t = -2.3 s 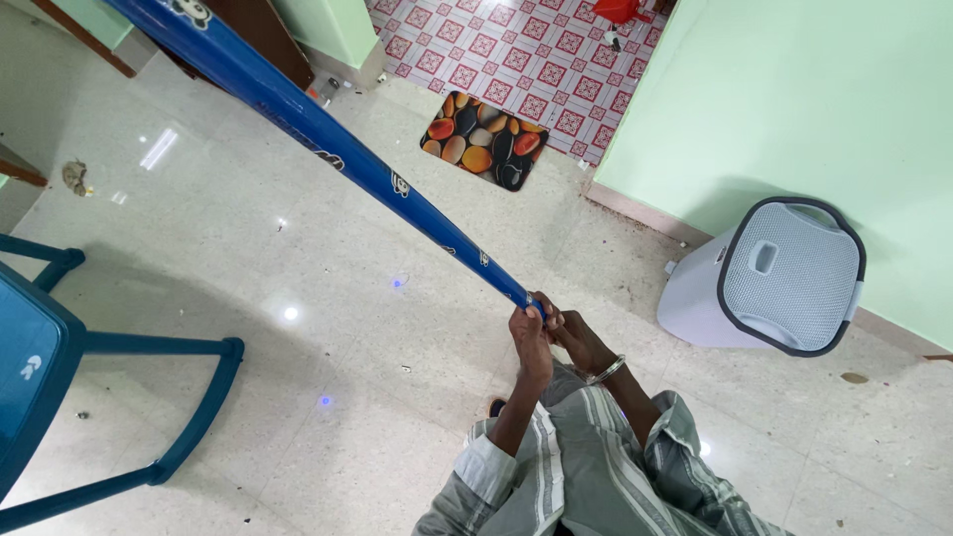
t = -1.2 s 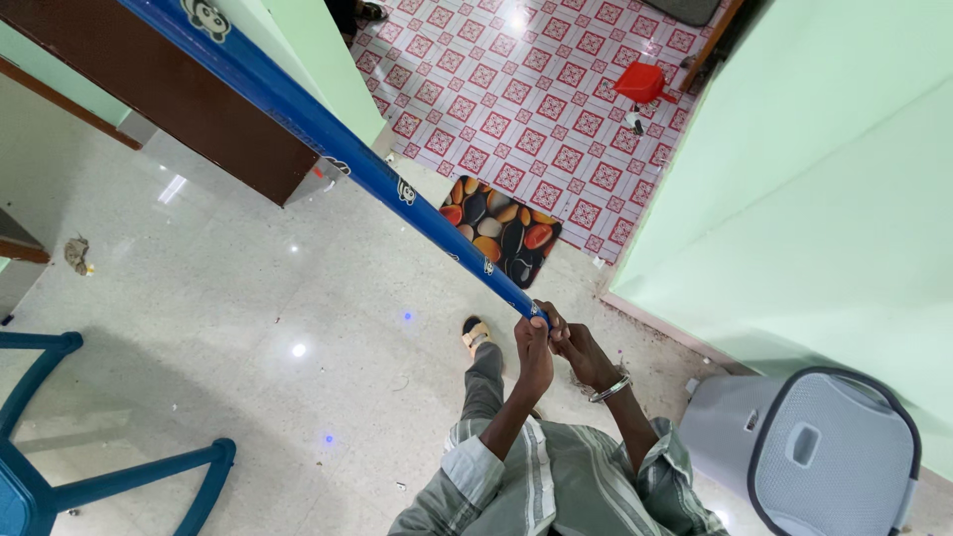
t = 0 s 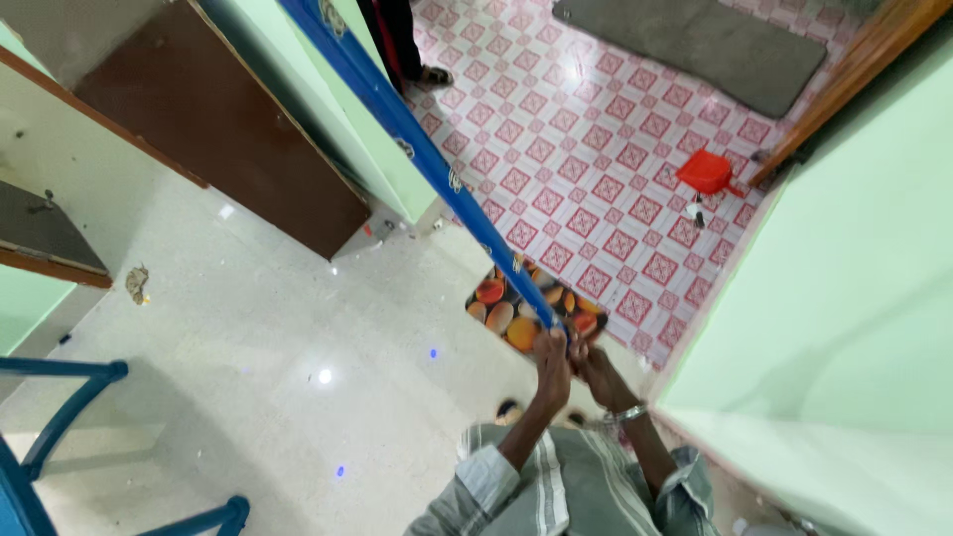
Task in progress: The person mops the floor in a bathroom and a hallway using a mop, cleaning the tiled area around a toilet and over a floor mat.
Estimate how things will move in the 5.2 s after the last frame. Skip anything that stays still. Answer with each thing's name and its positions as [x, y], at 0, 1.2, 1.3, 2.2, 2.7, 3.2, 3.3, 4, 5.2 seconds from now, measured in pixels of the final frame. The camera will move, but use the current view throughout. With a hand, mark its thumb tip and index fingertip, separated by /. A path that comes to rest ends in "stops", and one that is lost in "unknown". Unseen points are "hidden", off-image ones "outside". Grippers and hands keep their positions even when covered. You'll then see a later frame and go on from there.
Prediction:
mop with blue handle: [514, 270] [521, 266] [519, 267] [520, 268] [543, 244] [614, 209] [616, 205] [633, 109] outside
left hand: [550, 329]/[571, 338] [565, 323]/[585, 330] [565, 322]/[586, 330] [566, 321]/[586, 329] [588, 308]/[605, 318] [639, 279]/[650, 290] [639, 274]/[652, 286] [632, 163]/[643, 192] [793, 13]/[791, 46]
right hand: [575, 355]/[576, 375] [586, 337]/[583, 357] [586, 338]/[583, 357] [588, 336]/[587, 358] [603, 328]/[600, 344] [636, 309]/[626, 317] [637, 305]/[628, 310] [633, 210]/[632, 206] [763, 85]/[756, 88]

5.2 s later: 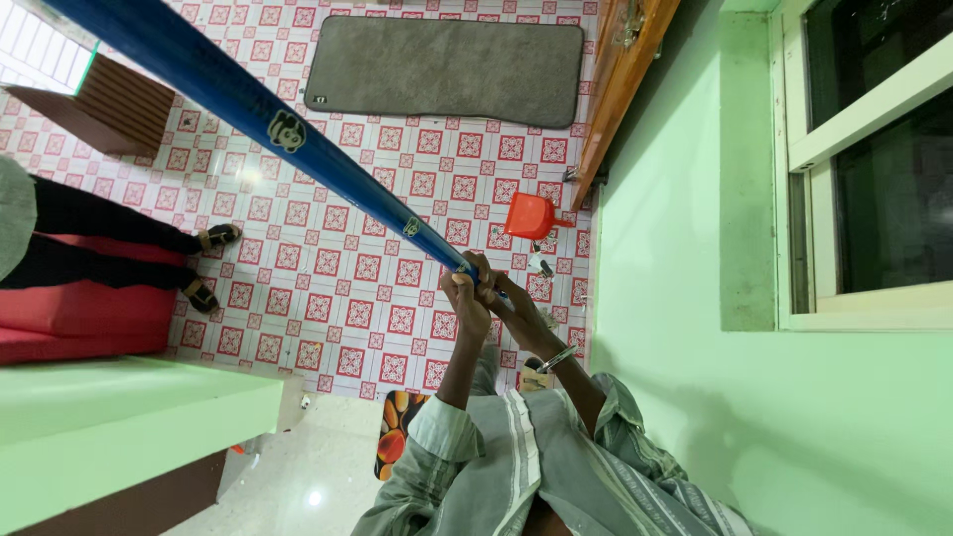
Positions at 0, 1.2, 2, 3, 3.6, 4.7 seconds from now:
mop with blue handle: [412, 229] outside outside outside outside outside
left hand: [454, 280]/[482, 279] outside outside outside outside outside
right hand: [486, 297]/[484, 289] [477, 32]/[472, 40] outside outside outside outside

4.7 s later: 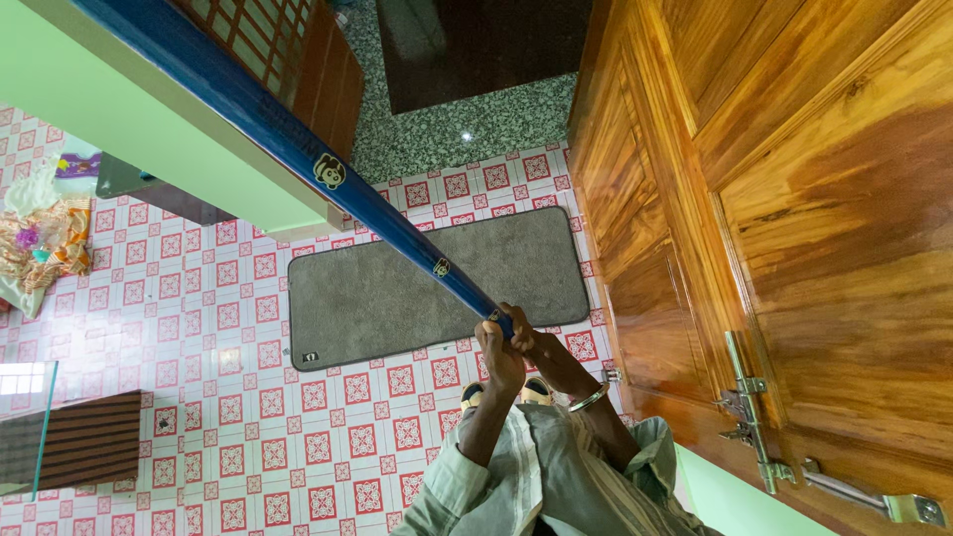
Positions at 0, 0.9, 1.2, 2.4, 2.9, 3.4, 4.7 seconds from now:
mop with blue handle: [441, 266] [437, 268] [436, 268] [424, 252] [397, 179] [365, 114] [381, 71]
left hand: [483, 326]/[513, 321] [484, 328]/[516, 330] [484, 326]/[516, 326] [475, 300]/[505, 296] [438, 223]/[466, 220] [404, 148]/[432, 145] [424, 100]/[450, 99]
right hand: [521, 346]/[523, 355] [519, 346]/[518, 351] [522, 345]/[520, 352] [516, 322]/[510, 328] [485, 255]/[488, 272] [449, 170]/[449, 186] [467, 138]/[474, 153]

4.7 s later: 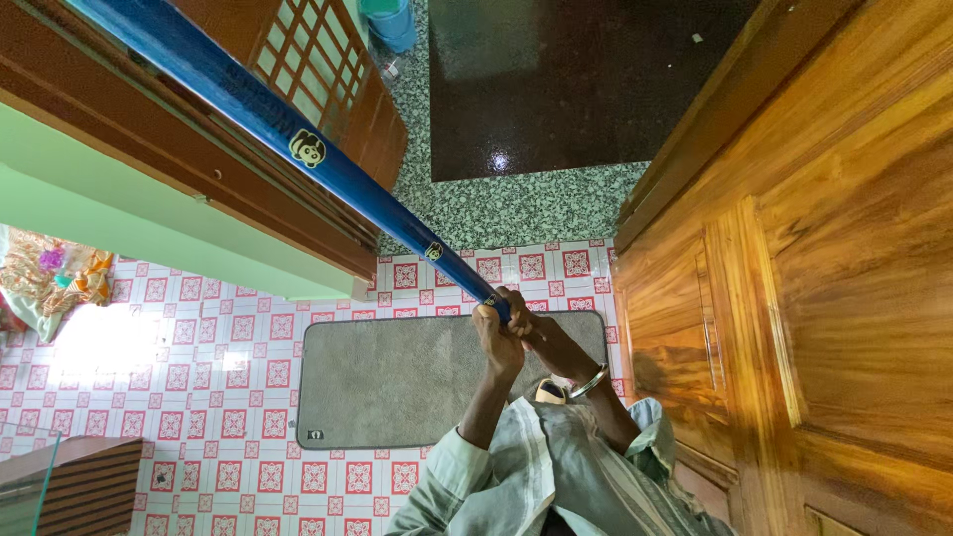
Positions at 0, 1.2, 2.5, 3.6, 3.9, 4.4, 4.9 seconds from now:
mop with blue handle: [433, 252] [439, 249] [440, 182] outside outside outside outside
left hand: [479, 312]/[508, 301] [485, 306]/[514, 298] [481, 245]/[510, 248] outside outside outside outside
right hand: [519, 332]/[524, 341] [525, 327]/[527, 334] [525, 271]/[519, 276] outside outside outside outside

